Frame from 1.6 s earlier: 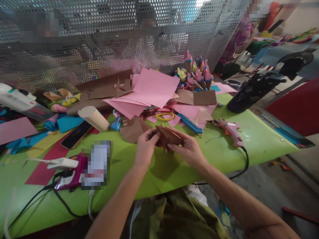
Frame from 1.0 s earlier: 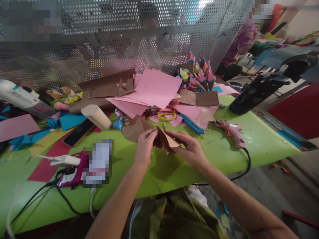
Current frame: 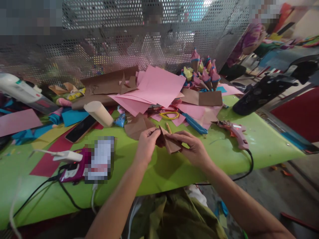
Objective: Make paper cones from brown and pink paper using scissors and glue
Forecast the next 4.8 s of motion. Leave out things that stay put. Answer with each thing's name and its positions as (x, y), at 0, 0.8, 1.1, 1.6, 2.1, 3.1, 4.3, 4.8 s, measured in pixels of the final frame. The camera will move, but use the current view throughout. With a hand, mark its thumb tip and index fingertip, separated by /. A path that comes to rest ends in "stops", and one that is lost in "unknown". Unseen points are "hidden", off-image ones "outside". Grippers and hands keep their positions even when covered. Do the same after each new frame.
brown paper cone piece: (168, 141) (169, 142) (169, 142) (169, 142) (168, 142) (170, 143) (178, 131) (178, 132)
left hand: (162, 131)/(165, 136) (162, 131)/(163, 137) (161, 131)/(163, 137) (162, 130)/(163, 136) (161, 130)/(160, 136) (164, 129)/(163, 136) (174, 134)/(173, 134) (175, 134)/(172, 137)
right hand: (176, 144)/(166, 136) (175, 144)/(166, 138) (175, 145)/(165, 138) (176, 145)/(165, 138) (176, 146)/(165, 139) (177, 147)/(165, 138) (187, 134)/(186, 132) (179, 138)/(178, 140)

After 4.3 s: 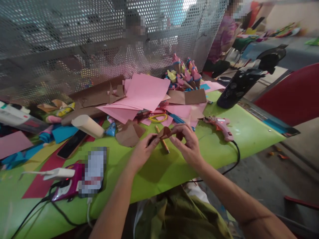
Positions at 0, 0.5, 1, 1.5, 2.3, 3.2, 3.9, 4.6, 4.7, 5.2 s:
right hand: (171, 136)/(171, 134) (165, 140)/(165, 143) (164, 142)/(165, 146) (164, 141)/(163, 144) (166, 138)/(171, 142) (168, 137)/(173, 140) (167, 135)/(170, 137) (169, 135)/(171, 139) (169, 135)/(171, 138) (165, 137)/(170, 140)

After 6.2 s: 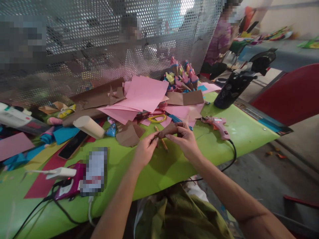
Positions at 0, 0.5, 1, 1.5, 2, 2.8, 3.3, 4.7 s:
left hand: (158, 138)/(162, 132) (159, 139)/(161, 131) (158, 138)/(159, 136) (156, 136)/(160, 135) (161, 138)/(163, 136) (161, 138)/(162, 131) (159, 138)/(162, 132) (158, 140)/(156, 144)

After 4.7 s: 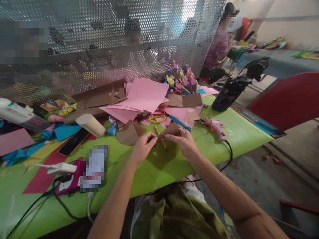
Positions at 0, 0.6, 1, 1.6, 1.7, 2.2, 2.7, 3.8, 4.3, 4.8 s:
brown paper cone piece: (170, 131) (169, 131) (167, 132) (165, 131) (163, 131) (162, 132) (163, 133) (159, 132) (158, 136) (156, 135)
left hand: (158, 138)/(156, 143) (160, 139)/(158, 143) (160, 138)/(160, 143) (160, 137)/(157, 143) (159, 136)/(156, 143) (161, 138)/(161, 138) (163, 140)/(163, 138) (162, 136)/(160, 126) (160, 134)/(160, 130) (159, 132)/(158, 129)
right hand: (164, 134)/(162, 135) (164, 136)/(163, 136) (162, 137)/(161, 137) (164, 134)/(166, 137) (165, 133)/(168, 136) (166, 132)/(166, 134) (168, 130)/(166, 132) (165, 133)/(168, 134) (166, 133)/(169, 134) (214, 129)/(221, 124)

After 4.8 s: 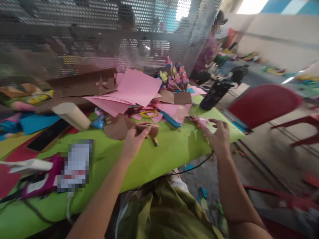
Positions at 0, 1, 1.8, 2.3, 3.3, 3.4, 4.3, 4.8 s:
pink hot glue gun: (202, 123) (188, 125) (172, 128) (173, 128) (175, 129) (175, 128) (170, 128) (176, 129)
left hand: (152, 127)/(150, 124) (151, 130)/(150, 127) (155, 132)/(151, 131) (154, 132)/(152, 129) (152, 130)/(151, 126) (153, 130)/(151, 126) (156, 134)/(152, 132) (151, 129)/(150, 126)
right hand: (202, 126)/(208, 121) (187, 135)/(181, 135) (165, 137)/(164, 137) (165, 137)/(165, 136) (168, 137)/(167, 136) (168, 136)/(167, 135) (162, 136)/(160, 133) (169, 137)/(171, 139)

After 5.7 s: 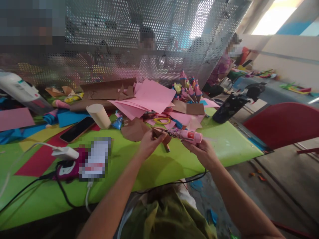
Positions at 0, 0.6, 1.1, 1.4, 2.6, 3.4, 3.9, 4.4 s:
pink hot glue gun: (188, 135) (191, 136) (193, 136) (195, 136) (192, 136) (203, 134) (203, 131) (208, 132)
right hand: (182, 142)/(180, 141) (184, 142)/(184, 143) (186, 142)/(185, 142) (188, 142)/(185, 141) (185, 143)/(183, 143) (196, 139)/(194, 141) (203, 135)/(203, 130) (179, 137)/(179, 130)

